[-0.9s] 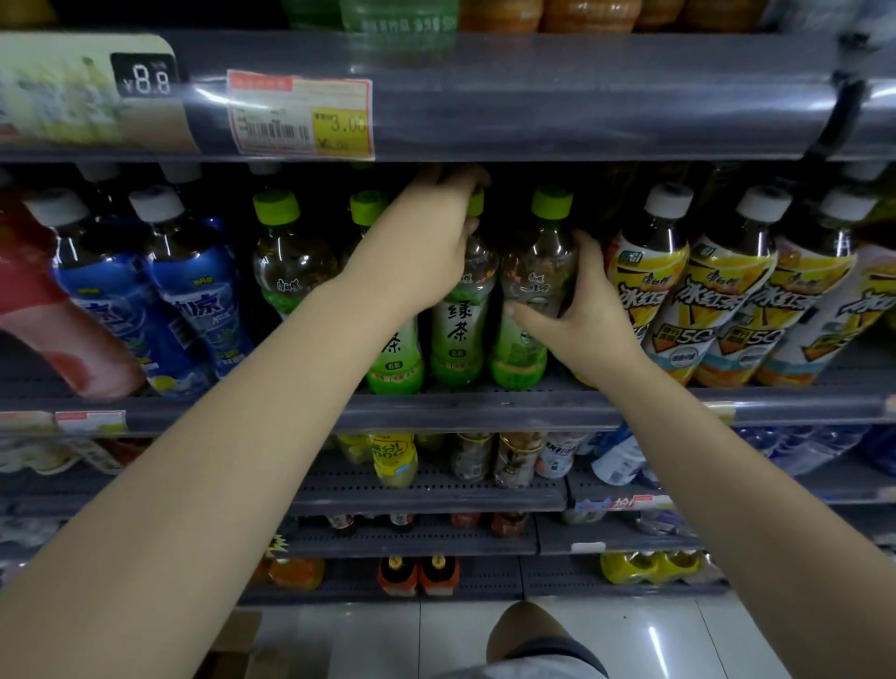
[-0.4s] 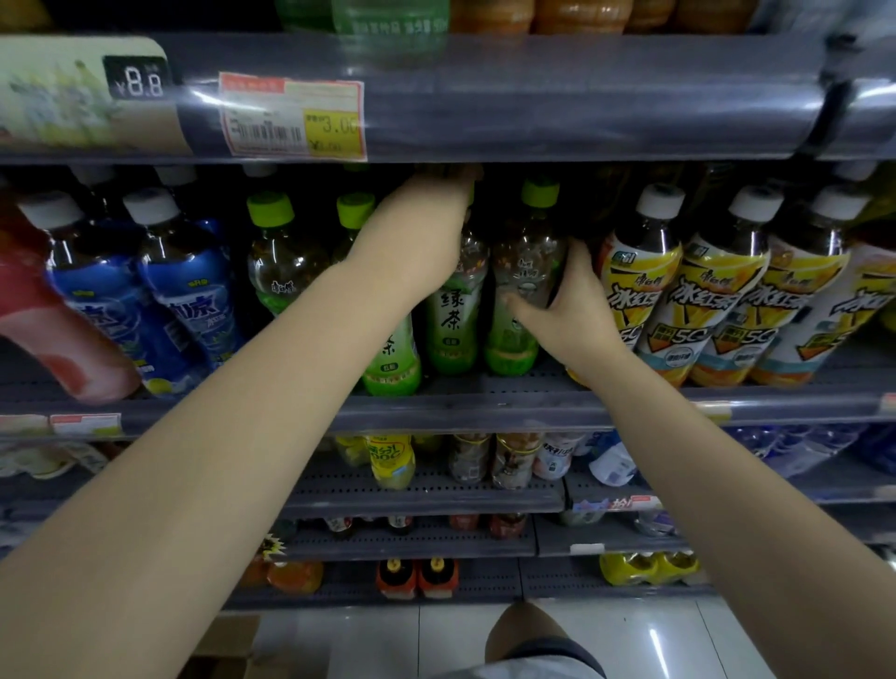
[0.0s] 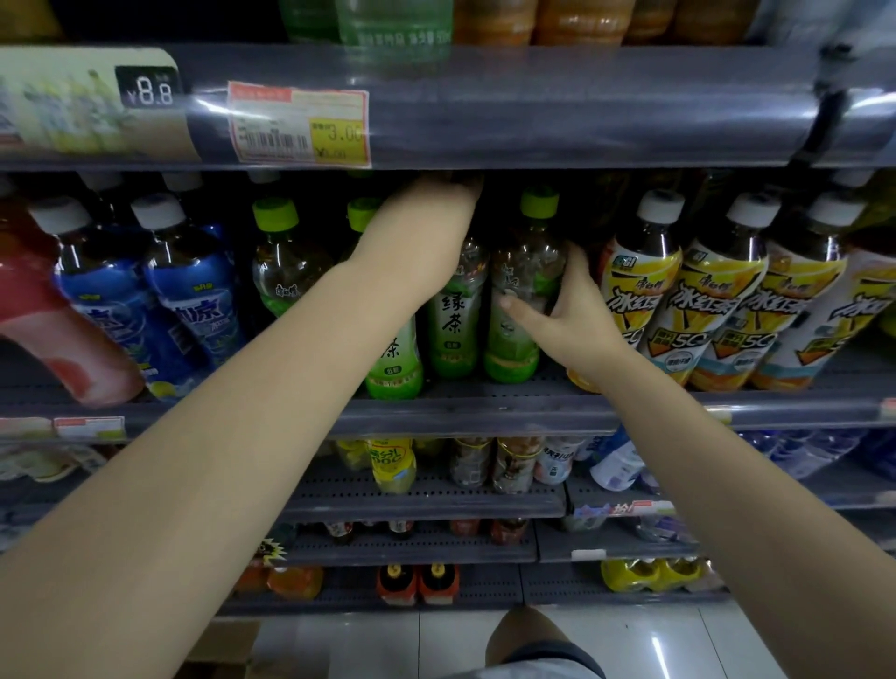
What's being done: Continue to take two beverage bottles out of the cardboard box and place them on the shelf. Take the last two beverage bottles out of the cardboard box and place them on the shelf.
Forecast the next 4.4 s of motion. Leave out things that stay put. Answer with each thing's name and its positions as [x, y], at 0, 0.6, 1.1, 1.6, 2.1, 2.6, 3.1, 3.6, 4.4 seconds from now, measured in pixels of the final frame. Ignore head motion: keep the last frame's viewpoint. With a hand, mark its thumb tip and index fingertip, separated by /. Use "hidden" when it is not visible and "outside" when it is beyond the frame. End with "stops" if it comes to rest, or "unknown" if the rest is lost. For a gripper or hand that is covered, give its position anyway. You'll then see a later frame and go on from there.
green tea bottle with green cap: [456, 294] [456, 295] [467, 298] [469, 274] [477, 264] [487, 254] [479, 259] [477, 262] hidden
green tea bottle with green cap: [525, 288] [524, 293] [525, 272] [526, 270] [529, 267] [536, 255] [534, 268] [535, 270] hidden
left hand: [438, 208]/[465, 175] [462, 224]/[473, 170] [456, 214]/[469, 174] [500, 238]/[440, 176] [497, 250]/[442, 186] [503, 242]/[454, 180] [488, 245]/[448, 185] [506, 290]/[443, 229] outside
right hand: [499, 294]/[549, 239] [498, 321]/[550, 256] [503, 295]/[547, 250] [502, 300]/[549, 250] [515, 295]/[564, 250] [517, 282]/[566, 241] [516, 294]/[570, 253] [509, 321]/[550, 287] outside

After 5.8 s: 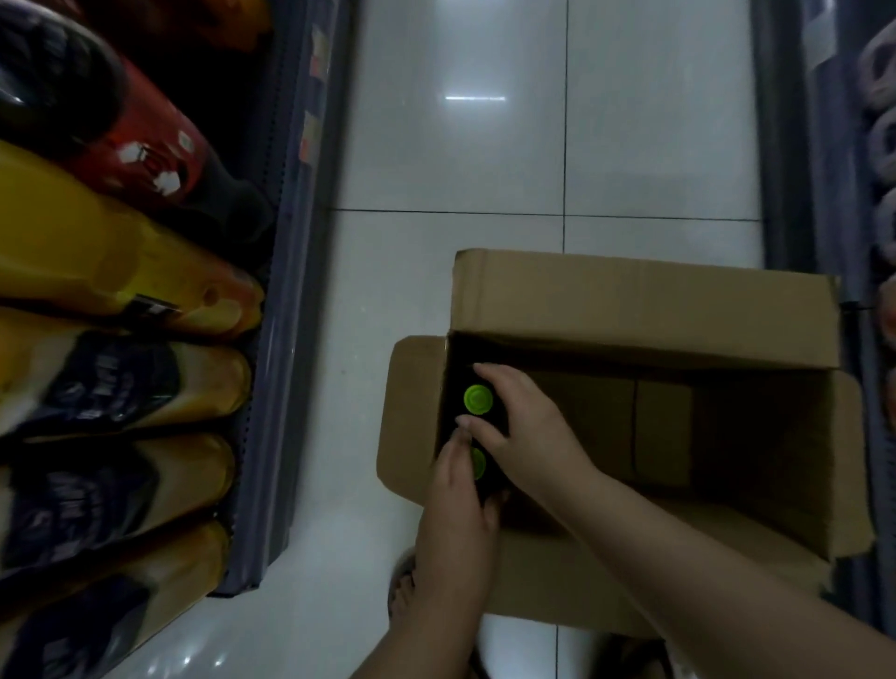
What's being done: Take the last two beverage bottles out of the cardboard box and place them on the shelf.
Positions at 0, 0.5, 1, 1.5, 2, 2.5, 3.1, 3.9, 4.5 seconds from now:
green tea bottle with green cap: [479, 466] [478, 473] [772, 408] hidden hidden hidden hidden hidden hidden
green tea bottle with green cap: [475, 406] [509, 403] outside hidden hidden hidden hidden hidden hidden
left hand: [499, 478]/[465, 415] [496, 473]/[486, 435] [854, 446]/[816, 333] unknown
right hand: [461, 415]/[471, 359] [504, 412]/[503, 372] outside unknown

